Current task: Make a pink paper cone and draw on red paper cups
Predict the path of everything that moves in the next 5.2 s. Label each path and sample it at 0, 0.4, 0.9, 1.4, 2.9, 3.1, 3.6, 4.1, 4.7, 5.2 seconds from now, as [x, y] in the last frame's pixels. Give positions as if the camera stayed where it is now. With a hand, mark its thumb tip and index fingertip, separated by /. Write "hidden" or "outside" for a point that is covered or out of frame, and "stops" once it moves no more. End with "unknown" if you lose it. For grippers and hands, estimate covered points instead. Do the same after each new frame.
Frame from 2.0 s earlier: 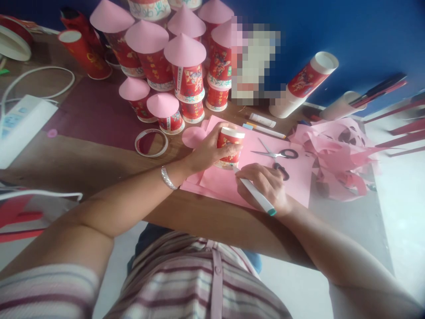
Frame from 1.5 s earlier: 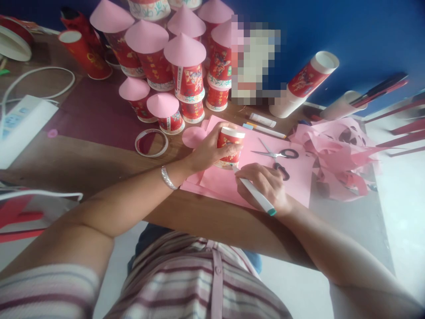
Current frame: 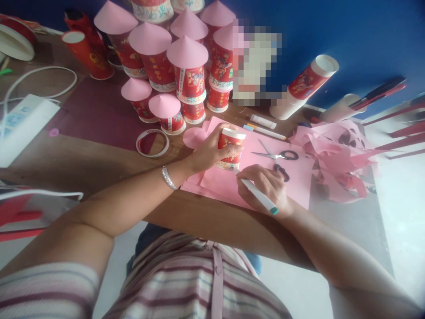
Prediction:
white marker with green end: [258, 193] [259, 194] [256, 196] [254, 194] [254, 203] [253, 203] [254, 204] [254, 200] [255, 197] [253, 196]
right hand: [242, 178]/[237, 180] [243, 178]/[240, 181] [240, 180]/[237, 182] [238, 179]/[236, 180] [240, 187]/[235, 188] [240, 186]/[234, 187] [240, 187]/[235, 188] [241, 184]/[236, 184] [240, 181]/[236, 181] [239, 181]/[234, 180]

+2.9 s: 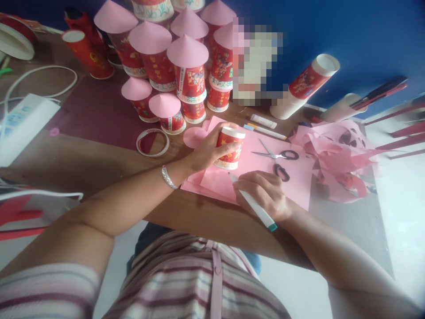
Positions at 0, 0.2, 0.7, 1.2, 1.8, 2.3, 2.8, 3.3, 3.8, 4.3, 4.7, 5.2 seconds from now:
white marker with green end: [254, 203] [254, 203] [255, 203] [254, 200] [255, 196] stops
right hand: [240, 187]/[235, 187] [240, 186]/[234, 186] [241, 186]/[235, 188] [241, 184]/[236, 184] [240, 181]/[236, 180] [239, 180]/[234, 180] [239, 179]/[235, 178] [240, 178]/[236, 178] stops

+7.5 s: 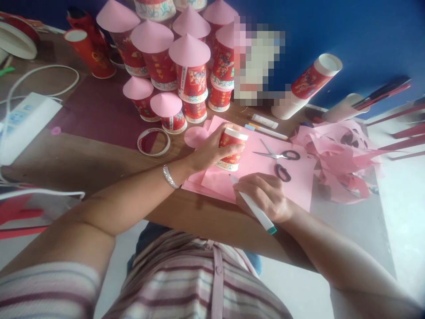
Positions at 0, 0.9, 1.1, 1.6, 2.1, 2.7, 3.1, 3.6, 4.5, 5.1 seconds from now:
white marker with green end: [254, 206] [252, 198] [251, 198] [255, 200] [253, 199] [252, 199] [253, 200] [253, 204] [256, 204] [260, 186]
left hand: [242, 147]/[238, 132] [243, 147]/[239, 132] [243, 147]/[239, 133] [243, 147]/[239, 133] [244, 148]/[239, 132] [244, 148]/[239, 133] [243, 148]/[239, 132] [241, 139]/[238, 132] [234, 143]/[237, 125] [239, 141]/[236, 118]
right hand: [240, 189]/[235, 189] [239, 182]/[233, 181] [239, 182]/[233, 182] [241, 185]/[236, 183] [240, 184]/[235, 183] [239, 183]/[235, 183] [239, 184]/[236, 183] [240, 188]/[235, 187] [242, 186]/[236, 187] [249, 177]/[241, 176]

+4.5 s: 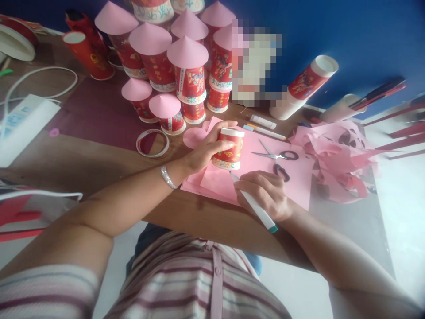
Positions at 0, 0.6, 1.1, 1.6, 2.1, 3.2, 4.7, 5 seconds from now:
red patterned paper cup: [228, 149] [227, 143] [229, 146] [236, 142] [237, 134] [252, 135] [241, 143] [241, 143]
white marker with green end: [254, 205] [258, 187] [254, 174] [259, 172] [271, 162] [281, 155] [292, 163] [287, 169]
left hand: [233, 144]/[235, 126] [237, 142]/[234, 119] [234, 136]/[236, 124] [244, 167]/[245, 142] [241, 159]/[242, 129] [235, 130]/[235, 136] [251, 166]/[243, 140] [251, 166]/[246, 142]
right hand: [240, 187]/[234, 188] [248, 178]/[239, 176] [242, 166]/[243, 168] [250, 162]/[249, 166] [251, 161]/[257, 149] [273, 149]/[272, 150] [273, 150]/[279, 151] [267, 156]/[266, 156]

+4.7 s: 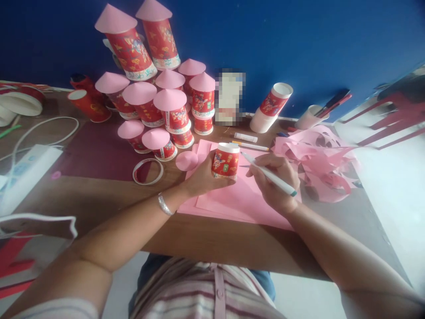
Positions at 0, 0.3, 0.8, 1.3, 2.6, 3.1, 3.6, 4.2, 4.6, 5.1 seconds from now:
white marker with green end: [269, 175] [265, 181] [253, 187] [249, 186] [261, 177] [263, 175] [262, 180] [245, 191] [243, 188] [241, 192]
right hand: [252, 165]/[256, 166] [248, 172]/[245, 173] [241, 178]/[237, 175] [243, 178]/[234, 174] [249, 167]/[247, 169] [248, 166]/[248, 168] [246, 171]/[246, 174] [240, 184]/[230, 180] [243, 182]/[231, 178] [240, 185]/[227, 180]

